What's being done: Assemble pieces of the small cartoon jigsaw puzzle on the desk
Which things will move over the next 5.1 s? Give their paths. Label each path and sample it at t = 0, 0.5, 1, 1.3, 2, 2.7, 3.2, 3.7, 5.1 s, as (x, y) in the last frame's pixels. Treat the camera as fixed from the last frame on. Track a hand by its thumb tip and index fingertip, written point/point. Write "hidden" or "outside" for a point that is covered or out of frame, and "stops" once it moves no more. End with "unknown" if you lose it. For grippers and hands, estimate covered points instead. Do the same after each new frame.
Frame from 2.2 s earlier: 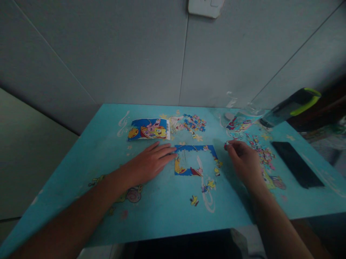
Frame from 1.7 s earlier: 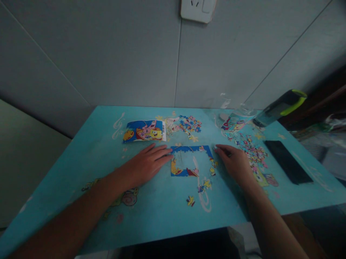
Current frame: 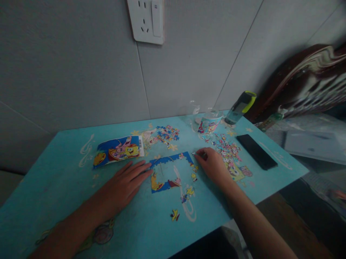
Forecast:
small bluish puzzle piece: (194, 153) (195, 153) (206, 149) (210, 146) hidden hidden hidden hidden hidden
left hand: (138, 181)/(153, 172) (138, 182)/(153, 172) (137, 182)/(153, 172) (138, 182)/(154, 172) (141, 181)/(155, 171) (156, 197)/(168, 190) (165, 206)/(174, 191) (166, 208)/(175, 192) (168, 206)/(175, 197)
right hand: (198, 156)/(196, 155) (200, 154)/(197, 153) (212, 152)/(206, 148) (213, 152)/(209, 146) (200, 156)/(195, 153) (201, 167)/(199, 166) (199, 171)/(197, 167) (197, 180)/(194, 172) (196, 169)/(199, 167)

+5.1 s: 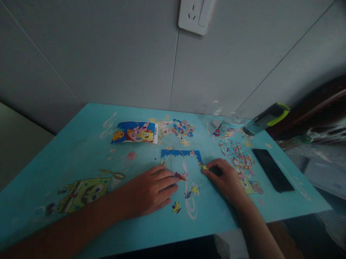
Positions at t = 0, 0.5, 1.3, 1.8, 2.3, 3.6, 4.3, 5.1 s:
yellow and blue puzzle piece: (204, 168) (203, 168) (202, 167) (207, 169) (209, 169) (211, 167) (208, 168) (205, 166)
right hand: (205, 170)/(208, 169) (203, 170)/(209, 171) (207, 170)/(204, 167) (211, 170)/(209, 165) (212, 168)/(211, 167) (215, 166)/(213, 164) (211, 167)/(210, 165) (211, 166)/(209, 167)

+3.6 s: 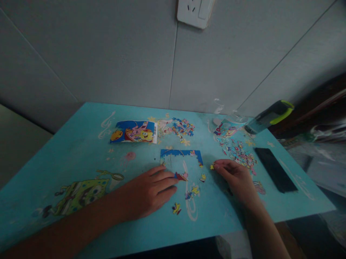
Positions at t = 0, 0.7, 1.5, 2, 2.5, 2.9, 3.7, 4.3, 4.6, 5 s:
yellow and blue puzzle piece: (212, 167) (209, 168) (206, 166) (201, 168) (201, 168) (201, 168) (201, 168) (202, 166) stops
right hand: (216, 165)/(214, 164) (212, 167)/(210, 165) (212, 165)/(210, 167) (206, 168)/(205, 169) (205, 171)/(202, 169) (211, 167)/(208, 165) (206, 172)/(202, 169) (208, 169)/(203, 168) (208, 170)/(203, 169) (206, 170)/(202, 166)

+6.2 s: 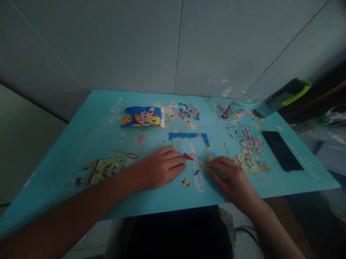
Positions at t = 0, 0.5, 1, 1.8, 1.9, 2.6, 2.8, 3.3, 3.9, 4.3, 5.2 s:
yellow puzzle piece with dark stripe: (186, 182) (187, 183) (207, 151) (217, 146) (218, 146) (211, 151) (211, 150) (214, 150) (203, 180) stops
mostly yellow puzzle piece: (203, 168) (203, 168) (203, 168) (203, 168) (203, 168) (203, 168) (203, 168) (203, 168) (202, 169) (200, 169) (210, 149)
right hand: (211, 170)/(203, 165) (189, 188)/(187, 183) (212, 152)/(208, 150) (221, 146)/(217, 144) (222, 147)/(218, 144) (217, 151)/(212, 149) (216, 151)/(213, 148) (219, 150)/(215, 147) (206, 173)/(205, 171) (203, 172)/(201, 169) (216, 149)/(215, 152)

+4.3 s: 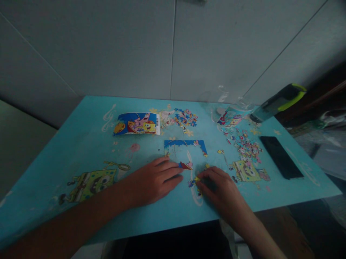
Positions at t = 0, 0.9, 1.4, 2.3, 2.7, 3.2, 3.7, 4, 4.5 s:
mostly yellow puzzle piece: (198, 178) (208, 157) stops
left hand: (176, 183)/(183, 180) (175, 183)/(183, 179) (174, 183)/(183, 180) (173, 183)/(182, 180) (174, 184)/(183, 180) (174, 183)/(183, 180) (174, 183)/(185, 179) (174, 182)/(186, 180) (174, 180)/(186, 174)
right hand: (200, 182)/(199, 179) (214, 157)/(213, 160) (212, 158)/(208, 157) (211, 163)/(205, 159) (213, 161)/(207, 158) (221, 157)/(214, 153) (215, 159)/(208, 153) stops

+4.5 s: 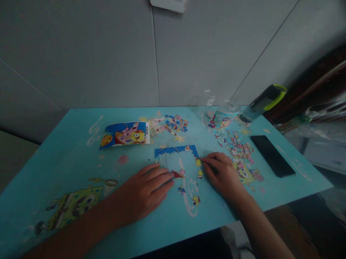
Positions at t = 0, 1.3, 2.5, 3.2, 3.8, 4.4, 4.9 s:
left hand: (166, 191)/(177, 183) (159, 180)/(165, 171) (157, 179)/(160, 169) (156, 178)/(161, 168) (155, 177)/(161, 169) stops
right hand: (205, 164)/(200, 161) (210, 164)/(204, 160) (201, 177)/(203, 172) (204, 172)/(201, 167) (204, 173)/(201, 166) (205, 173)/(200, 168) (210, 167)/(204, 162)

